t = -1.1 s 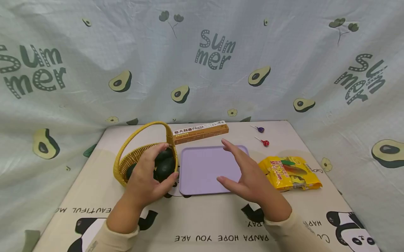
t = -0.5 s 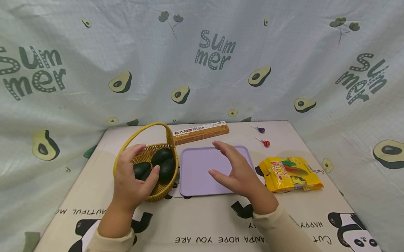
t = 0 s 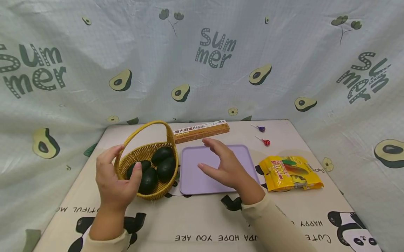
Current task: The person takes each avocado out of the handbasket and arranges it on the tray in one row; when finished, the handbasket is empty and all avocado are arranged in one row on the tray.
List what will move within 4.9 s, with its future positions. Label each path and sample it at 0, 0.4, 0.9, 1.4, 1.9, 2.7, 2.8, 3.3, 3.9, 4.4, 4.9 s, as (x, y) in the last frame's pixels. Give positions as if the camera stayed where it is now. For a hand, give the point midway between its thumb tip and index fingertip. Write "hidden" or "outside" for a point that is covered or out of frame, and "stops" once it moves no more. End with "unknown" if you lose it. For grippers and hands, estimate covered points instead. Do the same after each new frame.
dark green avocado: (166, 169) (166, 169) (166, 169) (166, 169) (166, 169) (166, 169) (166, 169) (166, 169) (166, 169) (158, 178) (157, 179)
left hand: (127, 154) (118, 156) (115, 160) (113, 164) (114, 164) stops
right hand: (198, 152) (187, 148) (175, 148) (167, 149) (162, 151) (155, 157) (155, 158) (152, 169) (149, 170) (150, 176) (148, 173)

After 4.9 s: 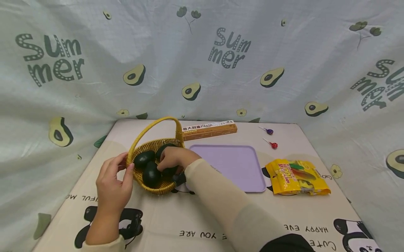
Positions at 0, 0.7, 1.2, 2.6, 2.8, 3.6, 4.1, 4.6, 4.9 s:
dark green avocado: (169, 172) (171, 168) (168, 160) (188, 149) (192, 151) (195, 161) (194, 163) (193, 164) (192, 166)
right hand: (156, 167) (157, 168) (159, 163) (180, 147) (184, 148) (189, 158) (188, 160) (190, 158) (191, 151)

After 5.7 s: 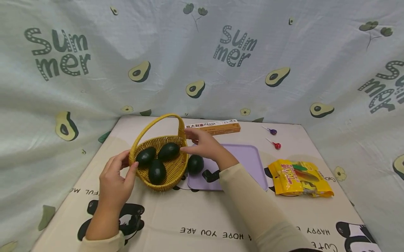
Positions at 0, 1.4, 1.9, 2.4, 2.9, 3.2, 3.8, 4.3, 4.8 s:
dark green avocado: (169, 151) (169, 151) (169, 151) (166, 153) (166, 154) (166, 151) (165, 147) (166, 144) (171, 143)
right hand: (179, 139) (162, 144) (158, 146) (161, 150) (161, 151) (160, 151) (156, 144) (157, 145) (161, 143)

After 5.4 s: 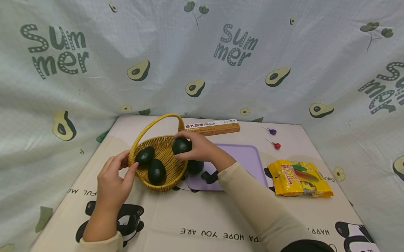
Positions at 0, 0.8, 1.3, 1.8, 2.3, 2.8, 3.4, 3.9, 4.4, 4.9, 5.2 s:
dark green avocado: (182, 146) (202, 147) (208, 149) (211, 156) (212, 161) stops
right hand: (172, 148) (193, 148) (200, 148) (205, 154) (206, 159) (206, 160) (209, 159) (207, 154) (200, 149) (190, 147) (183, 145)

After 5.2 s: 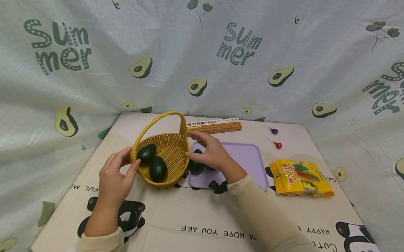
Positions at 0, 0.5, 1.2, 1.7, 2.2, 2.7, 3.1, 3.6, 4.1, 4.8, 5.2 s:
dark green avocado: (158, 169) (158, 169) (158, 169) (158, 169) (158, 169) (158, 169) (158, 169) (159, 169) (162, 166) (166, 157) (167, 152)
right hand: (185, 143) (173, 143) (162, 148) (158, 153) (155, 158) (154, 160) (154, 167) (154, 164) (155, 162) (155, 155) (157, 149)

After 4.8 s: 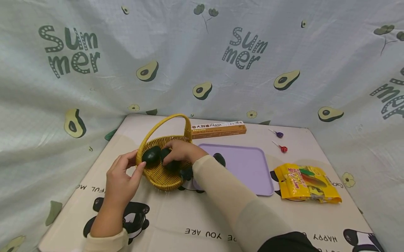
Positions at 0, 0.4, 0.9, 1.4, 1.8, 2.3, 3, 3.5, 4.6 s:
dark green avocado: (170, 160) (172, 154) (178, 150) (185, 148) (195, 149) (207, 147) (223, 149) (232, 152) (234, 162)
right hand: (160, 157) (161, 151) (167, 145) (175, 149) (185, 149) (199, 145) (217, 146) (225, 148) (228, 157)

